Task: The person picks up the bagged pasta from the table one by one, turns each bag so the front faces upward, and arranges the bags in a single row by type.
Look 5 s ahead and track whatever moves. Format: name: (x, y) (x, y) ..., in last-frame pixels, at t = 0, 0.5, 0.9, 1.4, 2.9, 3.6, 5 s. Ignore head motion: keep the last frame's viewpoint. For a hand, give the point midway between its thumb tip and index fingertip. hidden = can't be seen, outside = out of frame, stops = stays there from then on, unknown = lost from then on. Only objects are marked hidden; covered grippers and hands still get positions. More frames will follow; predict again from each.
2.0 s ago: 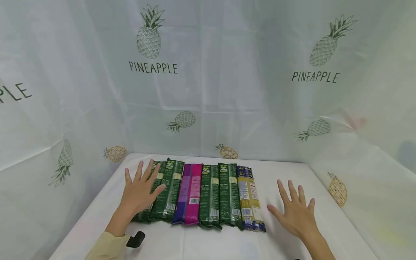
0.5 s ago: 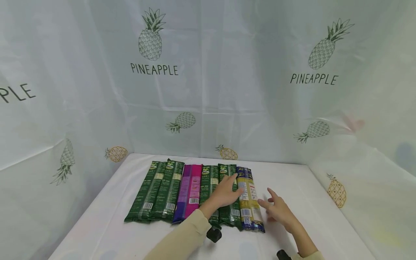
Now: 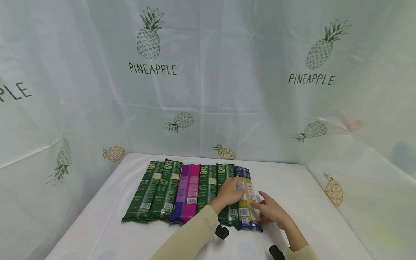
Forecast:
yellow and blue spaghetti bag: (246, 197) (246, 197) (247, 196) (248, 197) (229, 189) (224, 189) (224, 187)
left hand: (243, 185) (243, 185) (243, 184) (248, 185) (224, 171) (222, 171) (220, 172)
right hand: (258, 201) (254, 203) (254, 204) (255, 204) (236, 195) (227, 197) (230, 195)

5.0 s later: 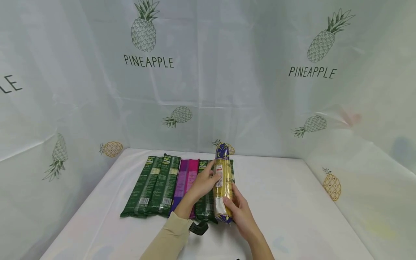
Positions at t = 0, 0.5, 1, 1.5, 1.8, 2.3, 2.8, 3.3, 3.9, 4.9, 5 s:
yellow and blue spaghetti bag: (223, 183) (225, 183) (224, 182) (223, 181) (223, 182) (223, 182) (225, 182) (223, 182) (221, 182) (229, 187) (232, 186)
right hand: (229, 190) (230, 190) (229, 190) (232, 187) (232, 190) (230, 189) (231, 189) (228, 189) (232, 188) (238, 193) (242, 192)

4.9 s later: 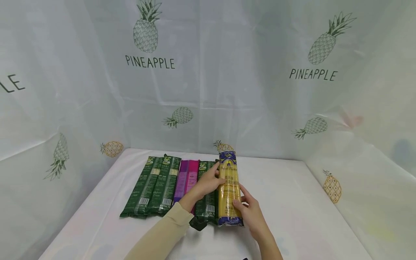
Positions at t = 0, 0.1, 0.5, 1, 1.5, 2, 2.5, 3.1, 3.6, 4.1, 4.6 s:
yellow and blue spaghetti bag: (229, 188) (232, 187) (250, 187) (273, 188) (277, 189) stops
left hand: (224, 171) (227, 171) (244, 172) (267, 177) (271, 181) (271, 182) (273, 186) (273, 184) (273, 184) (264, 185) (214, 166)
right hand: (238, 194) (242, 193) (260, 194) (284, 195) (289, 196) (288, 195) (287, 196) (288, 195) (289, 195) (283, 195) (247, 199)

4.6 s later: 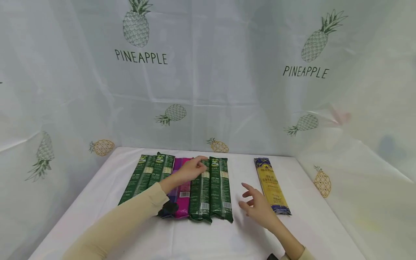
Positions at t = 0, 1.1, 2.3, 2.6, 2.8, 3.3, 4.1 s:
pink and purple spaghetti bag: (180, 187) (179, 187) (180, 186) (180, 186) (180, 185) (180, 186) (189, 182)
left hand: (208, 164) (175, 168) (178, 169) (178, 168) (180, 167) (180, 167) (188, 159)
right hand: (242, 196) (184, 193) (181, 195) (182, 195) (182, 195) (182, 195) (195, 189)

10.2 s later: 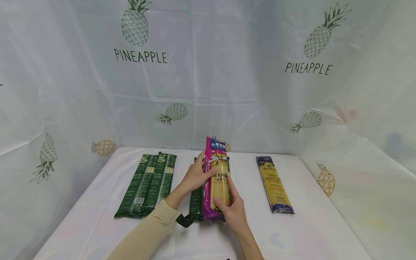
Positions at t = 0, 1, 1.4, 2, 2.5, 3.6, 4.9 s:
pink and purple spaghetti bag: (216, 178) (214, 181) (214, 181) (214, 181) (219, 185) (254, 183) (254, 183)
left hand: (213, 159) (209, 158) (208, 160) (207, 159) (212, 162) (246, 165) (248, 171)
right hand: (221, 188) (225, 186) (224, 187) (224, 187) (228, 190) (266, 187) (266, 187)

